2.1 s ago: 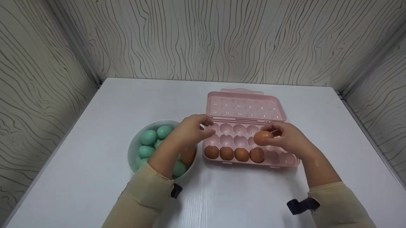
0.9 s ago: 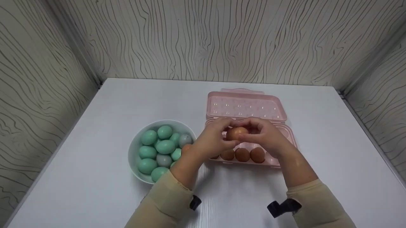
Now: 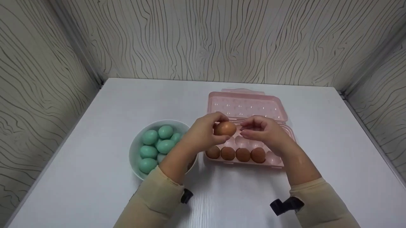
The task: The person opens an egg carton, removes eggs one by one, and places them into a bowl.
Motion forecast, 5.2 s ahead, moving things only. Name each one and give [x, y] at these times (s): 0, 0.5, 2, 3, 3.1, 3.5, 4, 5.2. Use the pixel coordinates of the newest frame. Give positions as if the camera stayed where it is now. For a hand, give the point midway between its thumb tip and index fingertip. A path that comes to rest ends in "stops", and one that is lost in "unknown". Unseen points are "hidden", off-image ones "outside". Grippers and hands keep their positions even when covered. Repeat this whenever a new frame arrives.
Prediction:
brown egg: [225, 129] [206, 128] [175, 156] [170, 156] stops
left hand: [234, 136] [216, 134] [180, 164] [181, 161] [180, 158] [190, 139] [204, 129] [215, 134]
right hand: [246, 135] [252, 135] [258, 134] [259, 135] [259, 135] [260, 135] [260, 145] [259, 160]

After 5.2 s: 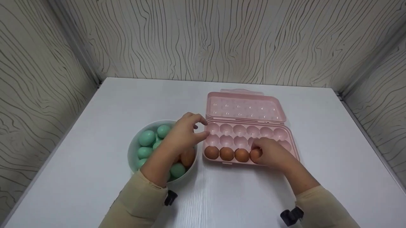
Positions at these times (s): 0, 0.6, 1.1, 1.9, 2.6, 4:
brown egg: [256, 155] [255, 142] [246, 136] [234, 136] [222, 131] [182, 132]
left hand: [214, 134] [217, 136] [226, 138] [242, 142] [229, 137] [186, 136]
right hand: [258, 161] [257, 148] [250, 140] [237, 139] [241, 138] [249, 138]

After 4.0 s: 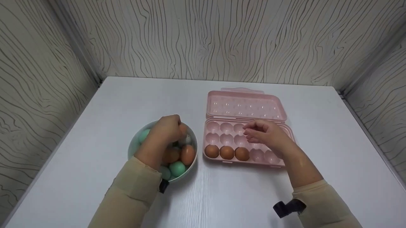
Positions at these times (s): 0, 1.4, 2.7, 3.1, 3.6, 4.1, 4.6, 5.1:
left hand: [186, 135] [186, 136] [185, 121] [198, 120] [210, 124] [224, 130] [242, 147] [251, 158]
right hand: [249, 136] [250, 135] [258, 133] [273, 130] [293, 134] [296, 148] stops

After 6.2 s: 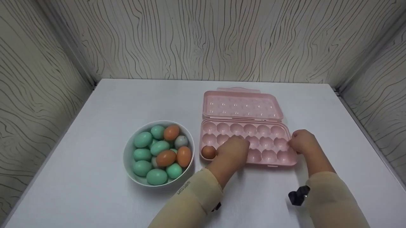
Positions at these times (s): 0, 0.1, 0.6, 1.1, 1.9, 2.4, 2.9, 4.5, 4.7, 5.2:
brown egg: hidden hidden hidden [239, 142] [203, 132] [172, 128] [151, 140] [146, 151] stops
left hand: [247, 155] [247, 156] [253, 156] [246, 152] [211, 138] [180, 135] [156, 146] [162, 137] [175, 130] [202, 125]

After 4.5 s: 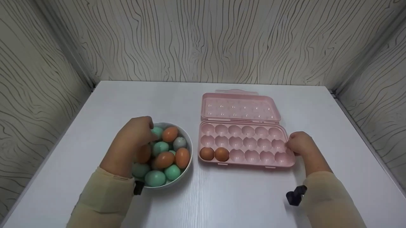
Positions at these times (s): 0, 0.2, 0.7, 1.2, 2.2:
left hand: [161, 139] [173, 131] [201, 127] [224, 140] [229, 155]

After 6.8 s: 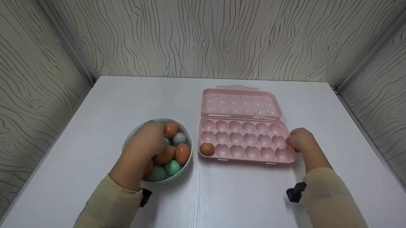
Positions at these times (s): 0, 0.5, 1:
left hand: [175, 146] [203, 140] unknown

